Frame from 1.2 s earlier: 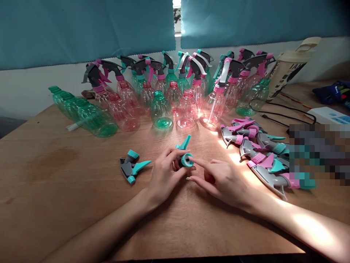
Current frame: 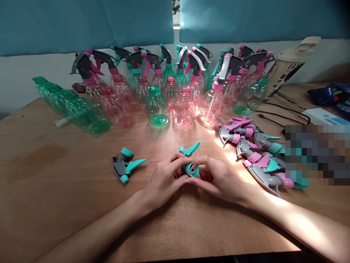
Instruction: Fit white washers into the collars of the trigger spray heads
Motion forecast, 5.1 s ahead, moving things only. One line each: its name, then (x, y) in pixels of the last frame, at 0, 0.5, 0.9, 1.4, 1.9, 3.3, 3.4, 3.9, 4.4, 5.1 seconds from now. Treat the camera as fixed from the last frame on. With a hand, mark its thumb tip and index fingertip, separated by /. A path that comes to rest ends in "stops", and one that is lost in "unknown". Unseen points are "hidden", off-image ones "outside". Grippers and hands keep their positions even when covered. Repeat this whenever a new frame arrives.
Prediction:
left hand: (192, 177)/(197, 166) (193, 175)/(196, 168) (193, 175)/(199, 166) (188, 171)/(195, 159) (186, 171)/(195, 160) (188, 173)/(197, 161) (188, 173)/(197, 162) (188, 172)/(197, 158) stops
right hand: (192, 180)/(188, 166) (191, 179)/(182, 169) (192, 178)/(190, 180) (193, 168)/(196, 169) (196, 165)/(207, 164) (201, 168)/(208, 163) (202, 171)/(206, 161) (200, 172)/(198, 160) (199, 174)/(195, 153) (198, 171)/(192, 151)

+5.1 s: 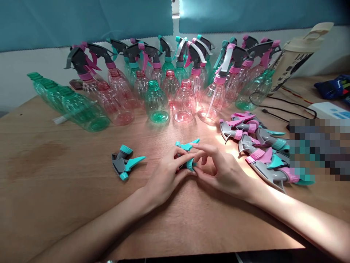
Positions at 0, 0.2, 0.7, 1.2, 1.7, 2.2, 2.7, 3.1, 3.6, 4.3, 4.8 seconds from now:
teal and gray trigger spray head: (186, 158) (186, 157) (186, 155) (186, 156) (187, 156) (185, 157) (166, 136) (138, 145) (141, 141) stops
pink and gray trigger spray head: (229, 131) (229, 131) (229, 131) (229, 131) (229, 131) (229, 131) (229, 131) (229, 131) (229, 131) (228, 133) (197, 152)
white washer: (192, 163) (192, 163) (192, 161) (191, 162) (192, 163) (190, 163) (168, 146) (140, 151) (141, 149) stops
left hand: (191, 169)/(201, 156) (191, 168)/(201, 155) (188, 166)/(197, 153) (191, 169)/(196, 156) (186, 168)/(197, 155) (189, 168)/(193, 159) (167, 149)/(175, 138) (128, 144)/(144, 141) (195, 144)/(202, 142) (235, 141)/(233, 135) (208, 164)/(212, 155)
right hand: (198, 168)/(193, 148) (198, 165)/(197, 143) (200, 165)/(197, 147) (199, 163)/(192, 143) (199, 163)/(197, 148) (199, 169)/(191, 159) (201, 168)/(203, 158) (198, 174)/(199, 162) (222, 182)/(223, 184) (245, 153)/(243, 143) (236, 152)/(235, 143)

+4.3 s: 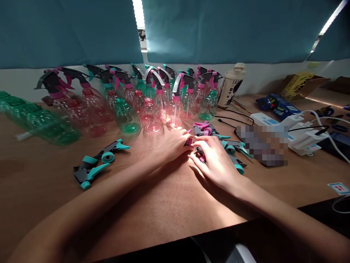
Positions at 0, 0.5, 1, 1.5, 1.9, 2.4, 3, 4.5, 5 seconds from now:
pink and gray trigger spray head: (190, 142) (160, 159) (146, 162) (145, 165) (146, 165) (147, 165) (150, 167) (140, 155) (141, 156)
white washer: hidden hidden (145, 166) (146, 169) (146, 170) (148, 170) (151, 172) (150, 172) (155, 170)
left hand: (192, 147)/(192, 142) (165, 169)/(170, 160) (150, 173)/(149, 163) (150, 175)/(148, 166) (150, 175)/(148, 166) (151, 176)/(150, 167) (150, 177)/(153, 168) (143, 164)/(142, 158) (143, 165)/(143, 158)
right hand: (193, 156)/(191, 148) (189, 156)/(192, 149) (148, 168)/(145, 166) (145, 176)/(147, 166) (145, 178)/(147, 166) (146, 184)/(145, 166) (149, 181)/(149, 172) (151, 180)/(156, 180) (156, 174)/(158, 170)

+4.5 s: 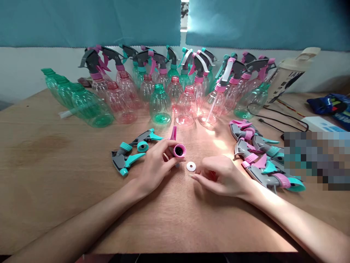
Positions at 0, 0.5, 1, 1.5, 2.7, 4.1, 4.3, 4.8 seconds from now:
pink and gray trigger spray head: (176, 146) (177, 147) (178, 148) (185, 157) (187, 160) stops
white washer: (191, 167) (193, 165) (197, 157) (199, 159) (193, 166) stops
left hand: (182, 156)/(181, 150) (182, 157)/(182, 150) (183, 159)/(184, 151) (185, 168)/(193, 160) (188, 170)/(195, 162) (190, 172)/(196, 163) (189, 171)/(196, 163) (187, 169)/(197, 161)
right hand: (194, 175)/(197, 176) (193, 168)/(195, 165) (198, 158)/(195, 151) (198, 159)/(198, 164) (202, 173)/(206, 168) (200, 172)/(197, 152) (200, 173)/(197, 149) (197, 169)/(201, 154)

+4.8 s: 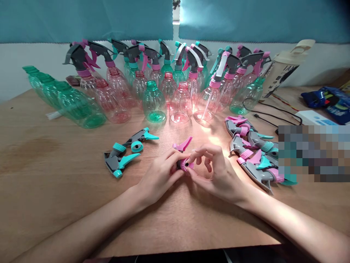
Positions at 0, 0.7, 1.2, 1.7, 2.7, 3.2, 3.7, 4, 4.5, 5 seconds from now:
pink and gray trigger spray head: (182, 159) (181, 159) (182, 157) (180, 154) (181, 160) (176, 157) (129, 152) (135, 151) (158, 149) (153, 147)
white washer: (187, 164) (187, 164) (187, 163) hidden hidden (180, 161) (122, 155) (130, 158) hidden hidden
left hand: (183, 169)/(192, 160) (184, 167)/(191, 160) (184, 169)/(192, 158) (182, 164)/(188, 154) (185, 170)/(191, 159) (182, 167)/(184, 155) (122, 157)/(133, 146) (130, 163)/(139, 153) (162, 169)/(162, 149) (198, 171)/(200, 163)
right hand: (192, 169)/(195, 153) (191, 168)/(196, 155) (193, 166)/(189, 156) (187, 163)/(191, 155) (190, 168)/(190, 165) (192, 169)/(195, 160) (188, 170)/(190, 164) (195, 171)/(195, 168) (230, 190)/(227, 190) (265, 182)/(255, 176)

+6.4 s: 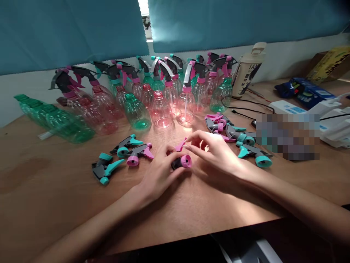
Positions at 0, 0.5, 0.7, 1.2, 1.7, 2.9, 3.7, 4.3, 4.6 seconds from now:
white washer: hidden (179, 162) (179, 161) (181, 163) hidden (188, 161) (191, 164) (197, 155) (189, 165)
left hand: (186, 167)/(187, 159) (180, 168)/(178, 161) (179, 168)/(178, 161) (179, 170)/(181, 162) (181, 171)/(183, 162) (177, 166)/(178, 161) (175, 162)/(175, 155) (178, 165)/(179, 159) (183, 171)/(185, 162)
right hand: (188, 148)/(188, 148) (180, 173)/(179, 159) (181, 173)/(178, 159) (179, 176)/(180, 163) (181, 177)/(179, 166) (187, 159)/(193, 157) (190, 166)/(195, 162) (192, 153)/(195, 156) (186, 161)/(192, 159)

